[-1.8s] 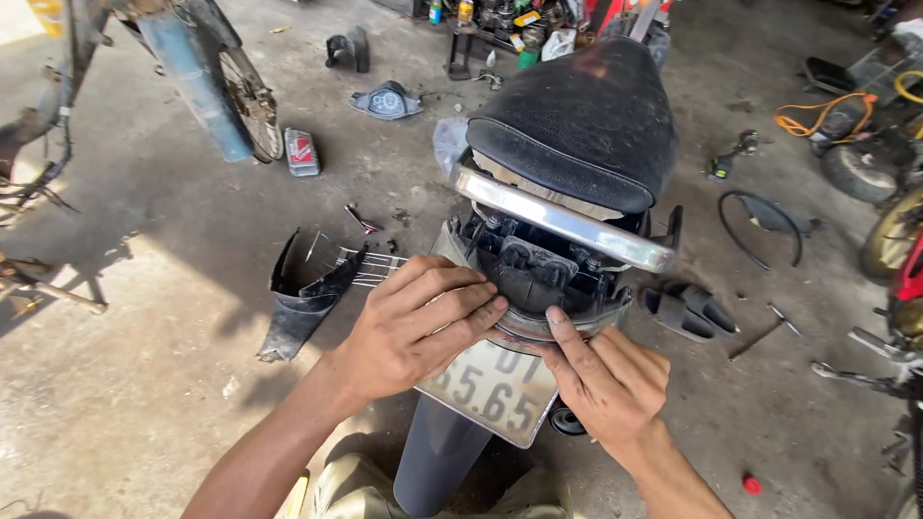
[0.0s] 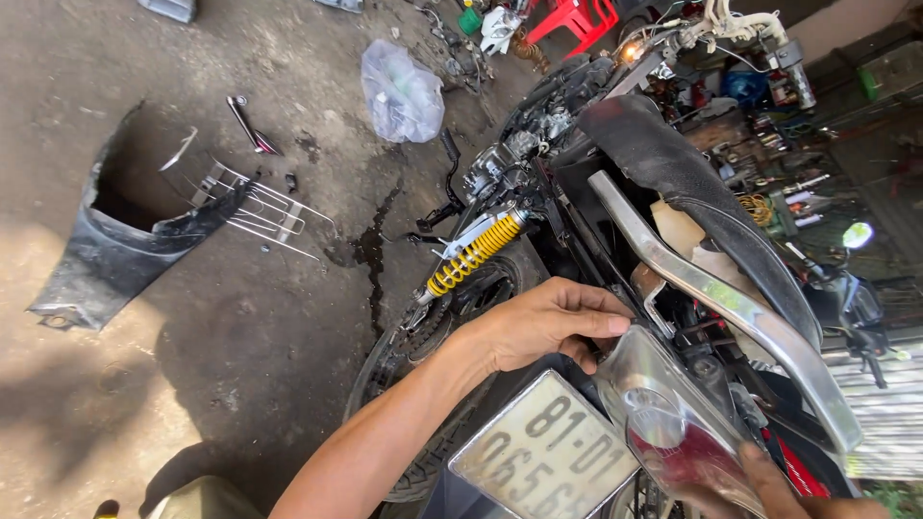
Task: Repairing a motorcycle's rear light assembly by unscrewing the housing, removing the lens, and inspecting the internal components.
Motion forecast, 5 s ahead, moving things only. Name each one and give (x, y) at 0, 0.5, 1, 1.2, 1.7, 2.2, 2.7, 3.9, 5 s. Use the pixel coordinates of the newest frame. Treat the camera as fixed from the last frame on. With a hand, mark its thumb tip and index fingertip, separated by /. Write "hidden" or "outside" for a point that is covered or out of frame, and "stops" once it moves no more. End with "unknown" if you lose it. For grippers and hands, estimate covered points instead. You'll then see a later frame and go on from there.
clear tail light cover: (678, 425) (617, 383) (628, 383) (632, 380) (659, 428) (674, 456) (675, 458) (681, 487) (661, 490)
left hand: (622, 328)/(632, 332) (608, 333)/(620, 347) (608, 332)/(613, 345) (610, 329)/(615, 341) outside/(700, 374) (713, 507)/outside (725, 511)/(764, 504) outside/(765, 486) outside
right hand: (755, 446)/(762, 513) (578, 411)/(657, 338) (600, 428)/(667, 359) (595, 438)/(664, 362) (759, 496)/(755, 489) (739, 451)/(719, 473) (723, 431)/(717, 442) (747, 454)/(728, 471) (722, 439)/(713, 443)

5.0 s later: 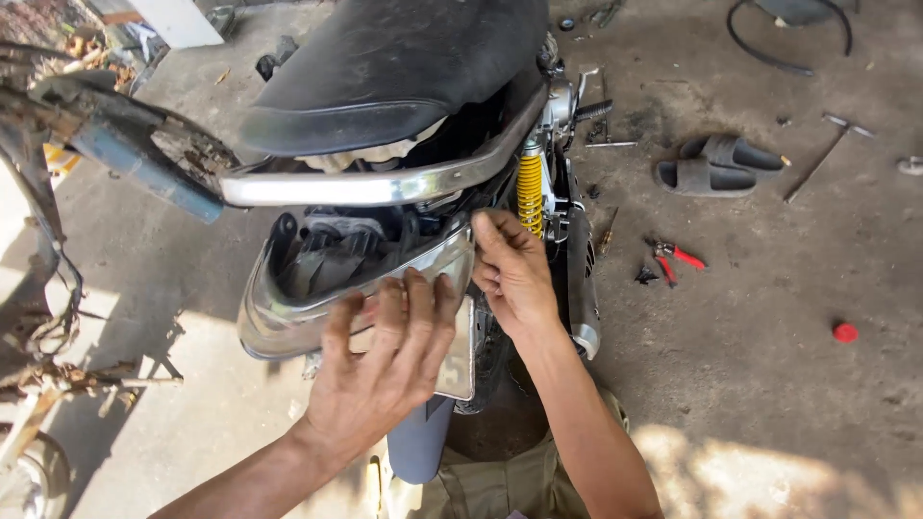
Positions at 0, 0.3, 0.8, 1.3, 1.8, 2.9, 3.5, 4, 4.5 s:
clear tail light cover: (350, 314) (306, 364) (218, 475) outside (295, 516) outside outside (293, 515) (293, 515)
red inner lens: (368, 290) (368, 290) (368, 290) (364, 281) (387, 295) outside (302, 491) (284, 507) (293, 512)
left hand: (421, 327)/(437, 279) (382, 413)/(391, 369) outside outside (334, 514)/(307, 512) outside (296, 516)/(288, 503) outside (239, 395)/(233, 383)
right hand: (479, 222)/(485, 231) (509, 288)/(498, 305) (370, 350)/(365, 340) (360, 331)/(366, 352) (386, 339)/(383, 353) (364, 509)/(364, 509) (318, 501)/(319, 501) (321, 494)/(329, 494) unknown

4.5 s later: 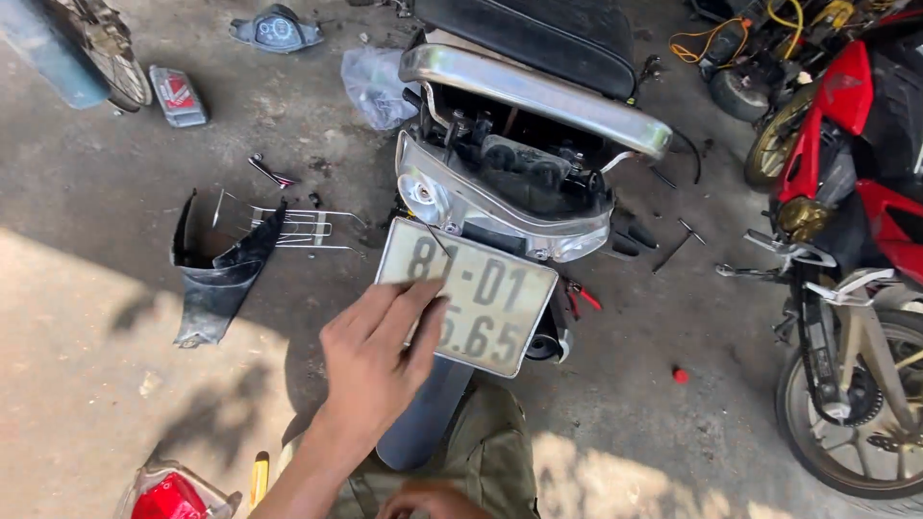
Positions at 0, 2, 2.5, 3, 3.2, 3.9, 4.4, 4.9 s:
tail light bulb: hidden (533, 254) (595, 463) outside outside hidden hidden hidden
left hand: (435, 303)/(433, 287) (551, 255)/(538, 244) outside/(646, 457) outside outside unknown

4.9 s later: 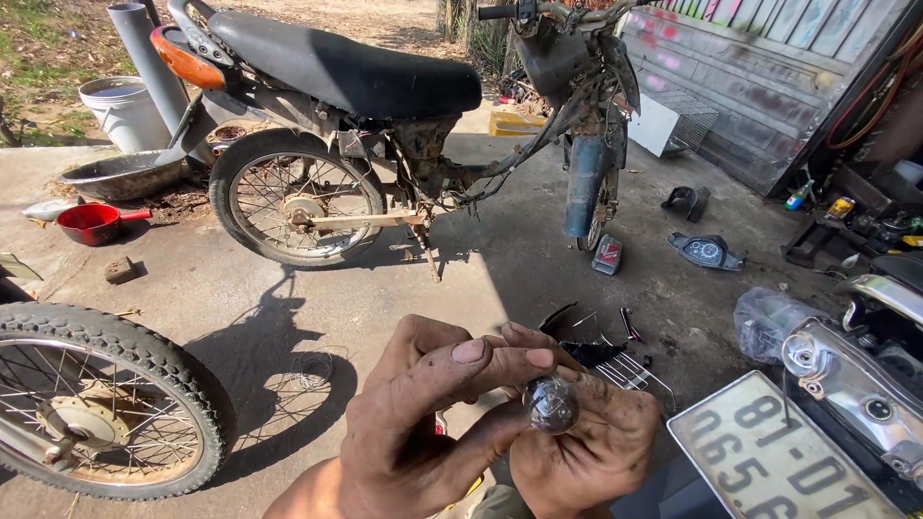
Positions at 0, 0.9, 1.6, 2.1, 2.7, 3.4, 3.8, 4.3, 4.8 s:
tail light bulb: (549, 404) (573, 406) (568, 411) (564, 401) (726, 498) outside outside outside (864, 510)
left hand: (534, 412)/(478, 346) (560, 418)/(521, 349) (562, 425)/(524, 365) (568, 404)/(563, 402) (713, 505)/(736, 483) (740, 479)/outside outside outside outside/(874, 493)
right hand: (527, 393)/(534, 373) (585, 406)/(556, 362) (545, 428)/(556, 359) (564, 409)/(578, 390) (732, 513)/(728, 486) outside outside outside outside

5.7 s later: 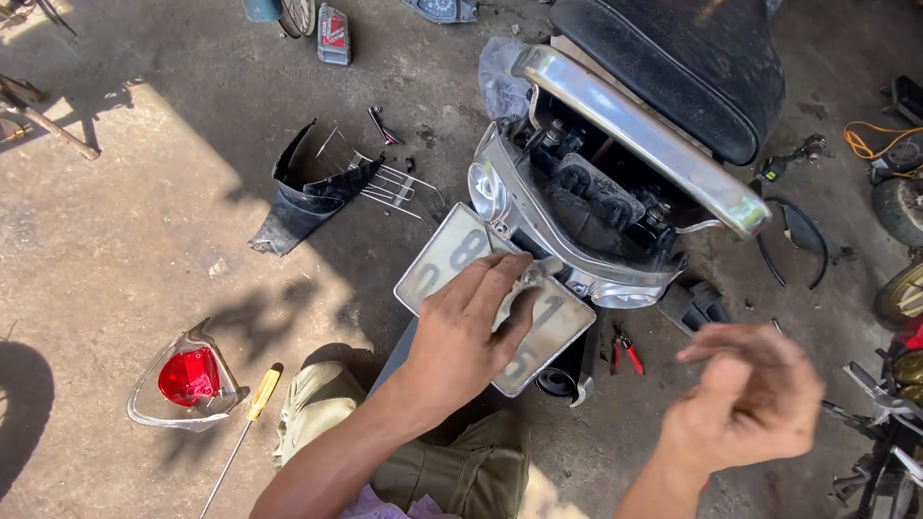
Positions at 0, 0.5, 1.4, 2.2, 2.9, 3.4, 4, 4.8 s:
left hand: (536, 293)/(529, 260) (556, 267)/(545, 251) (525, 264)/(535, 269) (549, 272)/(519, 283) (529, 262)/(522, 274) (538, 268)/(524, 273) (510, 278)/(527, 288) (559, 264)/(548, 251)
right hand: (740, 347)/(746, 331) (849, 167)/(795, 124) (879, 187)/(755, 153) (878, 197)/(775, 157) (875, 190)/(767, 157) (871, 194)/(766, 157) (854, 183)/(740, 178) (859, 191)/(751, 163)

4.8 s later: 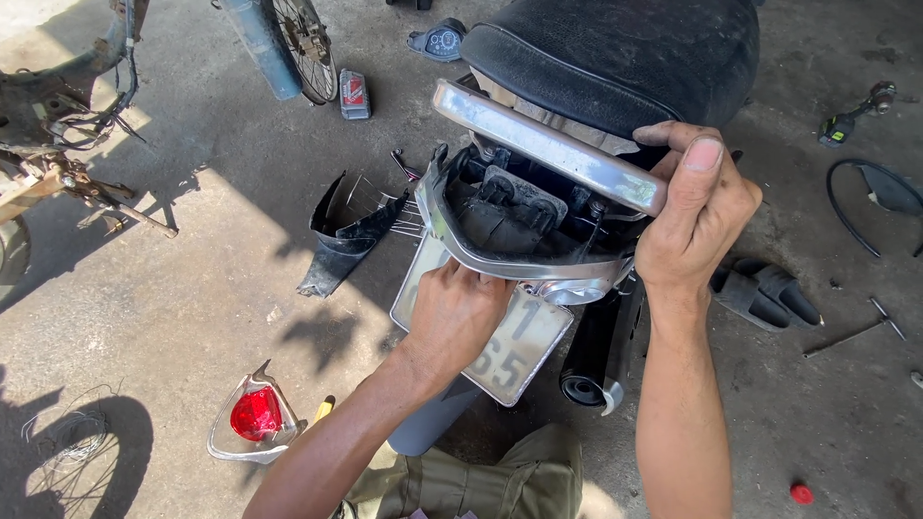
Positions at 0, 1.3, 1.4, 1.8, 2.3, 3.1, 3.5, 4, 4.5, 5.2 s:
tail light bulb: hidden hidden hidden (462, 296) (415, 304) (459, 273) hidden hidden hidden (462, 313)
left hand: (513, 266)/(496, 256) (470, 279)/(503, 243) (505, 269)/(489, 261) (472, 308)/(454, 287) (404, 321)/(421, 296) (471, 288)/(453, 262) (477, 295)/(460, 271) unknown
right hand: (710, 149)/(641, 139) (708, 149)/(638, 142) (713, 147)/(636, 136) (692, 152)/(638, 146) (810, 193)/(782, 212) (695, 156)/(658, 150) (689, 153)/(645, 141) (687, 166)/(689, 147) (713, 142)/(708, 132) (696, 171)/(635, 158)

